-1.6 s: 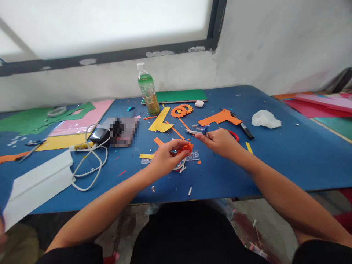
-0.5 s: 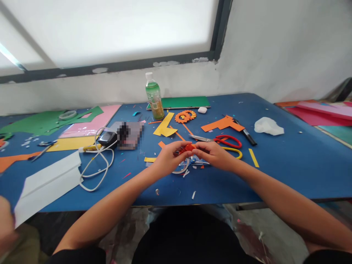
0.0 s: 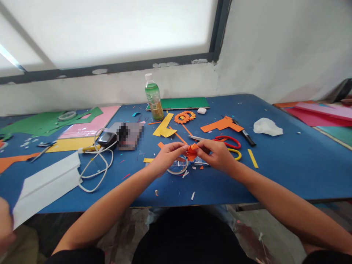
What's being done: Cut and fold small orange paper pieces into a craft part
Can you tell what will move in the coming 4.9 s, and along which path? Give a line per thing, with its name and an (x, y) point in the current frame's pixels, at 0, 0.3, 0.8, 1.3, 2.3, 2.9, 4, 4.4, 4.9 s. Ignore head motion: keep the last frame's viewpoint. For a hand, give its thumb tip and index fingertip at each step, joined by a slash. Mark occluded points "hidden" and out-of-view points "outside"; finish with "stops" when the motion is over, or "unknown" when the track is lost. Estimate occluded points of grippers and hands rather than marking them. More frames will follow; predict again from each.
left hand: (191, 147)/(192, 150) (190, 146)/(191, 149) (190, 152)/(191, 150) (189, 153)/(188, 154) (185, 149)/(187, 150) (193, 152)/(190, 149) (191, 153)/(189, 151) (186, 150)/(186, 150) (187, 153)/(189, 152)
right hand: (197, 149)/(195, 151) (195, 150)/(193, 151) (194, 154)/(193, 153) (196, 156)/(187, 153) (196, 154)/(185, 151) (197, 149)/(189, 146) (190, 150)/(189, 155) (188, 154)/(195, 153) (192, 150)/(193, 147)

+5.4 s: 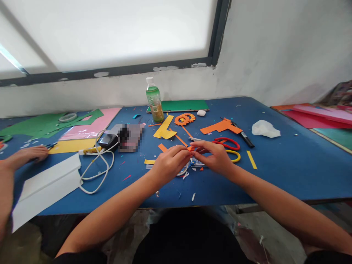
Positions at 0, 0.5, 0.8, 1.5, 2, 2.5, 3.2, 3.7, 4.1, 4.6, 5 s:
left hand: (190, 158)/(193, 155) (193, 159)/(191, 156) (190, 152)/(189, 149) (187, 152)/(189, 151) (188, 153)/(190, 151) (190, 155)/(191, 154) (189, 155)/(189, 154) (187, 150)/(187, 151) (189, 150)/(188, 152) (189, 153)/(190, 153) (188, 154)/(191, 155)
right hand: (192, 153)/(189, 146) (195, 151)/(191, 145) (194, 154)/(188, 149) (193, 154)/(187, 149) (197, 149)/(189, 147) (195, 154)/(190, 151) (197, 149)/(195, 148) (198, 149)/(196, 149) (198, 150)/(196, 151) (198, 151)/(197, 152) (194, 153)/(192, 153)

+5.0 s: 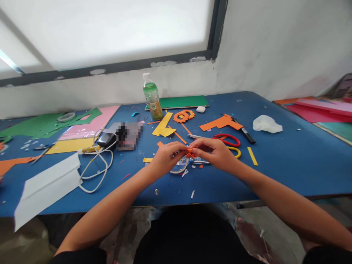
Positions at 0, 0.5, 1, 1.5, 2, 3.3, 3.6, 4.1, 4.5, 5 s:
small folded orange paper cutout: (190, 153) (191, 154) (191, 154) (189, 149) (185, 147) (187, 147) stops
left hand: (186, 152)/(190, 152) (186, 155)/(191, 153) (187, 152)/(191, 152) (184, 152)/(189, 150) (181, 146)/(184, 146) (185, 148)/(187, 153) (185, 149)/(187, 153) (187, 153)/(187, 155) (187, 152)/(188, 155) (184, 149)/(185, 152)
right hand: (192, 151)/(190, 150) (193, 154)/(191, 152) (192, 154)/(192, 153) (192, 152)/(189, 144) (197, 145)/(191, 145) (193, 148)/(189, 146) (193, 149)/(189, 147) (197, 152)/(193, 151) (197, 151)/(192, 151) (194, 146)/(191, 145)

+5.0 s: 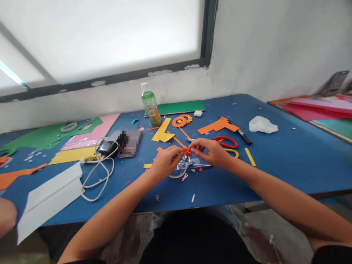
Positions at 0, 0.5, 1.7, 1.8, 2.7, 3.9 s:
left hand: (183, 153)/(184, 156) (181, 150)/(185, 148) (186, 152)/(188, 146) (185, 151)/(187, 147) (181, 149)/(185, 149) (186, 152)/(188, 152)
right hand: (192, 150)/(189, 149) (191, 152)/(190, 152) (190, 154)/(190, 153) (189, 155)/(189, 155) (187, 162)/(187, 163) (186, 158)/(186, 154)

